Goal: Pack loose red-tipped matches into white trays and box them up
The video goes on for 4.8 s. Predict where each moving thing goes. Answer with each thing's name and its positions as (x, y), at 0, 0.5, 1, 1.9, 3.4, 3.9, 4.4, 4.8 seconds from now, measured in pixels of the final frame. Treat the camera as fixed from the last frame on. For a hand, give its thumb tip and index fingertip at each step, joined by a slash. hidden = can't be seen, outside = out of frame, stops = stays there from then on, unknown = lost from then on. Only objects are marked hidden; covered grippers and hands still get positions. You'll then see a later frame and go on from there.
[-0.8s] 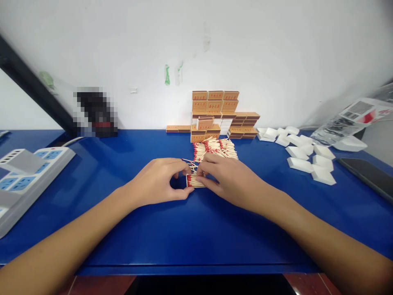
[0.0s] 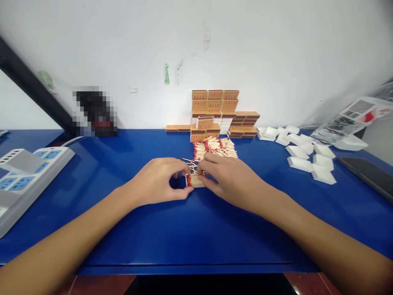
right hand: (202, 174)/(202, 178) (198, 176)/(202, 181) (201, 175)/(204, 179) (199, 177)/(203, 182) (201, 180)/(202, 184) (200, 181)/(200, 186) (200, 182)/(201, 186) (203, 176)/(202, 181)

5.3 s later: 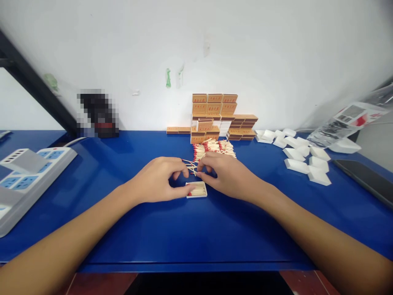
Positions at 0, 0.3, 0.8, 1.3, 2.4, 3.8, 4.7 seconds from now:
white tray of red-tipped matches: (196, 189) (195, 190) (195, 190) (195, 190) (195, 190) (194, 202) (195, 202)
few red-tipped matches: hidden hidden (197, 174) (197, 174) (192, 174) (196, 184) hidden
left hand: (191, 187)/(187, 180) (185, 174)/(185, 173) (186, 173)/(184, 174) (190, 173)/(188, 169) (191, 206)/(182, 189) (189, 214)/(183, 199) (189, 216)/(182, 199)
right hand: (200, 173)/(202, 175) (196, 173)/(200, 174) (206, 167)/(207, 169) (204, 171)/(198, 167) (197, 174)/(198, 175) (201, 185)/(203, 185) (195, 172)/(195, 171)

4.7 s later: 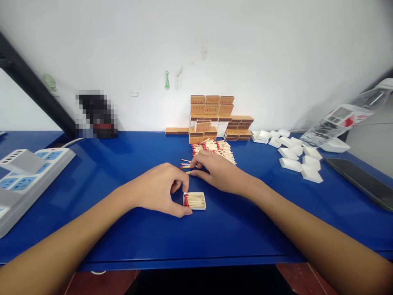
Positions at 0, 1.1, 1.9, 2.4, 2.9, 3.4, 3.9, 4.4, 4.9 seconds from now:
white tray of red-tipped matches: (195, 201) (194, 202) (195, 202) (194, 198) (194, 189) (193, 185) stops
small bunch of red-tipped matches: (189, 167) (188, 168) (189, 167) (197, 170) (200, 165) (189, 182) (192, 181) stops
left hand: (189, 214)/(182, 198) (190, 214)/(182, 198) (190, 214)/(182, 198) (189, 209)/(181, 196) (190, 200)/(183, 189) (190, 194)/(183, 183) (189, 188)/(183, 181) (180, 183)/(180, 185) (186, 180)/(186, 182)
right hand: (194, 172)/(195, 171) (191, 172)/(191, 171) (188, 167)/(189, 166) (196, 169)/(200, 173) (200, 165)/(205, 169) (194, 183)/(197, 185) (202, 182)/(206, 184) stops

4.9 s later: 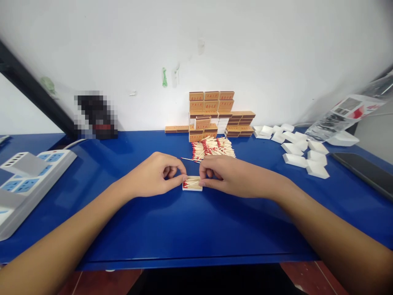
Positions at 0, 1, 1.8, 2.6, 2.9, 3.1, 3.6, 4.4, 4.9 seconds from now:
white tray of red-tipped matches: (192, 184) (193, 185) (193, 192) (192, 189) (192, 188) (193, 189) (192, 188) (190, 184) (190, 184)
left hand: (186, 179)/(186, 181) (187, 193)/(187, 183) (186, 201)/(183, 191) (187, 197)/(184, 188) (187, 197)/(184, 189) (186, 197)/(183, 189) (186, 196)/(182, 188) (186, 192)/(181, 183) (186, 192)/(182, 183)
right hand: (203, 183)/(207, 183) (201, 183)/(202, 186) (188, 176)/(186, 176) (189, 156)/(193, 158) (186, 160)/(190, 162) (186, 160)/(190, 159) (192, 155)/(195, 160) (191, 180)/(194, 182) (194, 181)/(196, 186)

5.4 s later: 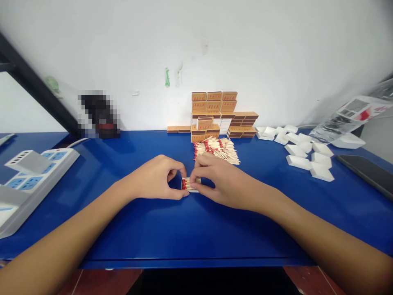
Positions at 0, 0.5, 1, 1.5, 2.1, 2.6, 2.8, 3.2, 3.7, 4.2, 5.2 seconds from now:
right hand: (193, 184)/(194, 188) (194, 181)/(194, 186) (194, 181)/(191, 185) (194, 185)/(191, 186) (195, 183)/(195, 185) (193, 185)/(191, 188) (194, 184)/(192, 187) (203, 168)/(202, 168) (205, 165)/(206, 166) (202, 163)/(202, 159) (206, 170)/(210, 172)

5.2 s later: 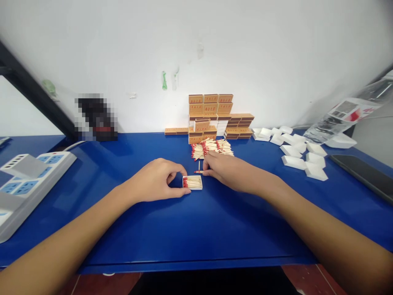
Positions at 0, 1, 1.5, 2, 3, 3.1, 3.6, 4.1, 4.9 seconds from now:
pinch of red-tipped matches: (200, 172) (204, 174) (205, 174) (193, 183) (193, 182) (192, 183) hidden hidden hidden
left hand: (190, 190)/(187, 183) (190, 190)/(187, 182) (189, 190)/(186, 182) (191, 192)/(187, 185) (183, 184)/(177, 187) (184, 183)/(177, 187) (187, 184)/(184, 179) (190, 192)/(187, 183) (190, 194)/(188, 184)
right hand: (204, 171)/(207, 174) (210, 173)/(213, 175) (213, 172)/(216, 177) (200, 182)/(203, 185) (204, 183)/(209, 187) (203, 183)/(207, 187) (202, 183)/(205, 187) (201, 184)/(206, 189) (211, 162)/(206, 165)

